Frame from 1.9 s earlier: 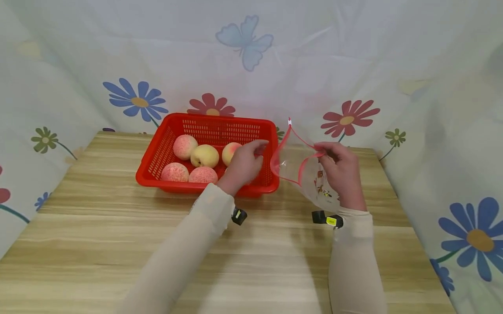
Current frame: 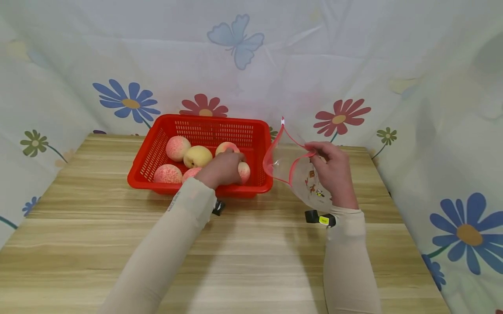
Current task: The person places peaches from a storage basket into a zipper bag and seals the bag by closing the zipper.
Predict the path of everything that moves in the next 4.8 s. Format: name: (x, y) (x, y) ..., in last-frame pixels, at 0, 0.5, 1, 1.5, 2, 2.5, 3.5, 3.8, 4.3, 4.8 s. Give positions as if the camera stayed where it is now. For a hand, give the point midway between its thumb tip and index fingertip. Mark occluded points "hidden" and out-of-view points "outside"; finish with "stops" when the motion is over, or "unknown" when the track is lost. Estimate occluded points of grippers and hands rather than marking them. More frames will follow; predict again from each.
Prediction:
pink and cream peach: (240, 173) (245, 164) (255, 156) (267, 153) (277, 157) (280, 160) (310, 170) stops
left hand: (241, 173) (247, 166) (253, 159) (264, 156) (275, 158) (277, 162) (266, 159) (263, 159) (253, 160) (243, 161)

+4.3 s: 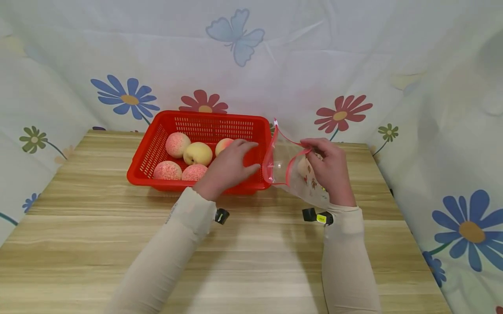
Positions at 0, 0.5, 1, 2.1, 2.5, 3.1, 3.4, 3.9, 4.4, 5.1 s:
pink speckled peach: (195, 174) (195, 174) (195, 174) (195, 174) (202, 173) (205, 173) (206, 173) (207, 173) (209, 171) (217, 165)
left hand: (253, 157) (243, 158) (232, 162) (208, 167) (206, 173) (206, 174) (206, 175) (205, 173) (207, 170) (213, 163)

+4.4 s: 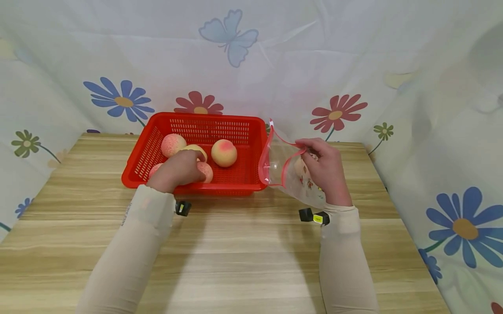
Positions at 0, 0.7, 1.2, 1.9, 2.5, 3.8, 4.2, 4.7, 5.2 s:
pink speckled peach: (202, 174) (208, 167) (215, 163) (230, 158) (242, 155) (268, 164) (270, 164) (297, 186) (314, 180)
left hand: (203, 171) (209, 165) (213, 160) (225, 157) (236, 155) (261, 164) (266, 164) (262, 162) (255, 161)

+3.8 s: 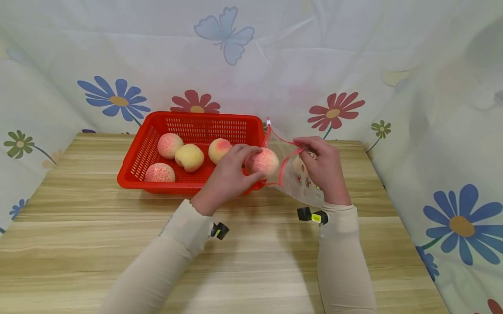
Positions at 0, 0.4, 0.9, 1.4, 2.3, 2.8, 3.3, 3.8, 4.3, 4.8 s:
pink speckled peach: (264, 163) (266, 163) (294, 185) (311, 179) (310, 179) (311, 179) hidden hidden hidden hidden
left hand: (259, 163) (263, 163) (259, 161) (252, 160) (237, 158) (228, 159) (217, 159) (206, 159) (193, 158) (182, 159)

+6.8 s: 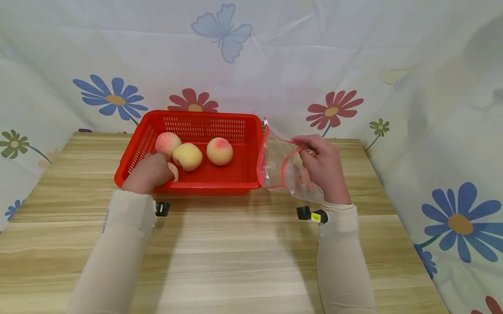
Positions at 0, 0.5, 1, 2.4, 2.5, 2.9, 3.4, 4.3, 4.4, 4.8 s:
pink speckled peach: (167, 174) (169, 172) (169, 169) (189, 160) (191, 160) (200, 160) (208, 160) (229, 159) (233, 160) (241, 163)
left hand: (170, 176) (172, 173) (173, 167) (191, 160) (193, 159) (201, 160) (208, 160) (226, 158) (228, 160) (237, 163)

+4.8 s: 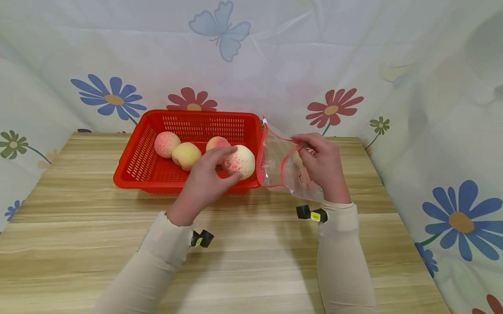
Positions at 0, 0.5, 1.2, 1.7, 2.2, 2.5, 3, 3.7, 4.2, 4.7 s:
pink speckled peach: (239, 162) (249, 162) (264, 167) (273, 169) (301, 186) stops
left hand: (236, 162) (245, 163) (260, 168) (265, 167) (258, 163) (249, 161) (238, 155) (219, 147) (205, 144) (197, 146)

